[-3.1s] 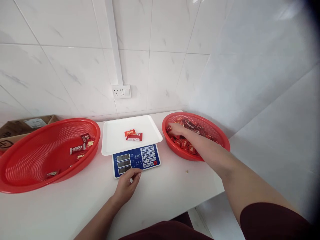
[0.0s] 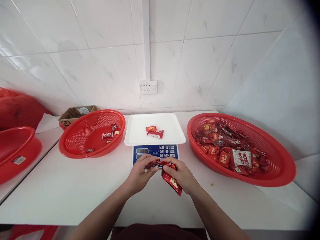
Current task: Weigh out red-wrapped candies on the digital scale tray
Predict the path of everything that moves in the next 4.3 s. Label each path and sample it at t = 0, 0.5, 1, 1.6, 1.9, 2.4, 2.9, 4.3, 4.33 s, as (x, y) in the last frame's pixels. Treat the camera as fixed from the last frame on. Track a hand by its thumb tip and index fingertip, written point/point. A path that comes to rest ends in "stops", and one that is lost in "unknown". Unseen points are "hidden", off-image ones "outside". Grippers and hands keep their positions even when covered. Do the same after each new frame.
small dark red candy: (154, 164) (147, 134) (146, 132) (145, 129) stops
red candy packet with gold print: (173, 181) (180, 185) (177, 189) (165, 162) (157, 158) (152, 135) stops
dark red candy packet: hidden hidden hidden hidden (165, 156) (161, 135) stops
left hand: (158, 167)/(160, 160) (152, 136)/(152, 129) (160, 133)/(161, 127) (171, 171)/(166, 151) (159, 164)/(155, 150) (150, 136)/(148, 125) (138, 158)/(138, 149) (154, 175)/(155, 175) (153, 172)/(154, 171)
right hand: (162, 166)/(159, 162) (171, 167)/(168, 165) (168, 172)/(165, 170) (175, 153)/(172, 147) (169, 158)/(169, 147) (168, 130)/(169, 122) (156, 137)/(151, 125) (170, 175)/(163, 172) (169, 177)/(162, 172)

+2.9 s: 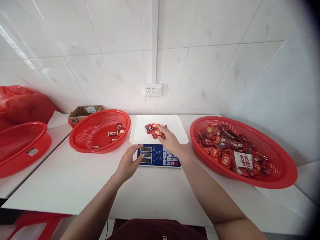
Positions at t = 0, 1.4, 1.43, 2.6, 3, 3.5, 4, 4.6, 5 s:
left hand: (142, 154)/(143, 147) (157, 171)/(158, 171) (157, 168)/(158, 167) (170, 135)/(170, 130) (163, 130)/(161, 122) (155, 126)/(155, 123) (149, 130)/(149, 126) (148, 130)/(145, 129) (153, 128)/(151, 126)
right hand: (160, 136)/(156, 124) (172, 173)/(166, 169) (171, 174)/(165, 169) (171, 176)/(166, 174) stops

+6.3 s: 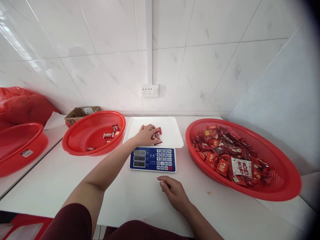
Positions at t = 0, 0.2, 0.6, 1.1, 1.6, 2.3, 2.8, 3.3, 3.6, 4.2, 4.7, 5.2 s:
red perforated plastic basket: (94, 133) (94, 133) (94, 133) (94, 133) (94, 133) (94, 133) (94, 133) (94, 133) (94, 134) (59, 169) (39, 158) (13, 145)
red plastic basket with label: (18, 145) (18, 145) (18, 145) (18, 145) (18, 145) (18, 145) (18, 145) (18, 145) (18, 145) (18, 145) (18, 145) (69, 144)
left hand: (161, 141)/(161, 131) (161, 141)/(160, 132) (155, 132)/(156, 123) (144, 127)/(147, 126) (150, 127)/(149, 123) (157, 133)/(156, 128) (156, 139)/(157, 130) (144, 133)/(142, 124) (115, 145)/(113, 139) (104, 159)/(107, 148) (103, 150)/(96, 137) (104, 146)/(101, 138)

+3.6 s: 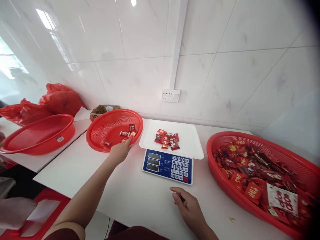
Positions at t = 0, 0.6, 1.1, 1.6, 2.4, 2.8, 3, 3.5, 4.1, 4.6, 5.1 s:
red perforated plastic basket: (114, 131) (86, 157) (76, 147) (60, 131) stops
red plastic basket with label: (39, 133) (39, 133) (39, 133) (94, 137) (109, 130) stops
small orange-red candy: (162, 132) (162, 132) (162, 132) (162, 132) (162, 132) (162, 132) (162, 132) (161, 125) hidden hidden (124, 133)
small dark red candy: (158, 139) (158, 139) (158, 139) (158, 139) (160, 137) (143, 137) (137, 138) (115, 138) stops
red candy packet with gold print: (165, 140) (165, 140) (165, 140) (165, 140) (165, 140) (165, 140) (165, 140) (165, 140) (164, 138) (140, 138) (119, 137)
left hand: (132, 144)/(131, 138) (122, 156)/(124, 146) (122, 146)/(117, 134) (123, 143)/(120, 135) (164, 142)/(165, 132) (144, 129)/(148, 124) (141, 124)/(143, 119) (160, 129)/(165, 126) (168, 136)/(165, 136) (130, 128)/(127, 123) (167, 142)/(168, 137)
right hand: (174, 194)/(170, 189) (176, 194)/(171, 189) (174, 194)/(170, 189) (174, 193)/(169, 189) (177, 191)/(172, 188) (176, 191)/(171, 187) (176, 191)/(170, 187) (177, 192)/(172, 187) (181, 184)/(176, 180) (173, 145)/(173, 135) (171, 140)/(169, 136)

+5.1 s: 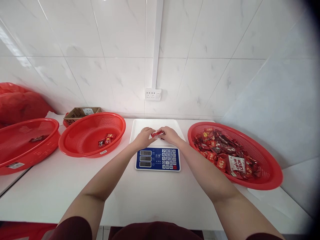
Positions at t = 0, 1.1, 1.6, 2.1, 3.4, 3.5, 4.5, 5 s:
long red and white candy: (158, 133) (155, 135) (130, 138) (106, 141) stops
small orange-red candy: hidden hidden hidden hidden (172, 126) (159, 136) stops
small dark red candy: hidden hidden hidden hidden (176, 127) (166, 128) (164, 133) (164, 133)
red and white candy packet: hidden hidden hidden hidden (182, 138) (173, 139) (184, 146) hidden
left hand: (156, 138)/(157, 133) (161, 134)/(160, 133) (118, 129)/(111, 118) (158, 151)/(158, 138) (169, 159)/(171, 152) (161, 159)/(163, 152) (170, 181)/(173, 177) (177, 192)/(178, 189)
right hand: (159, 136)/(157, 133) (161, 134)/(161, 130) (206, 150)/(202, 143) unknown

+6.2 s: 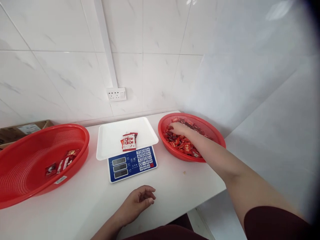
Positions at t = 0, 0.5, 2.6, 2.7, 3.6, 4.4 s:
red and black candy: hidden (173, 124) (119, 131) stops
bunch of red candies: hidden hidden hidden hidden (182, 124) (146, 172)
left hand: (154, 199)/(155, 192) (153, 199)/(154, 192) (155, 201)/(157, 194) (155, 200)/(156, 192) (154, 195)/(156, 186) (139, 166)/(144, 165)
right hand: (170, 130)/(169, 130) (172, 127)/(169, 121) unknown

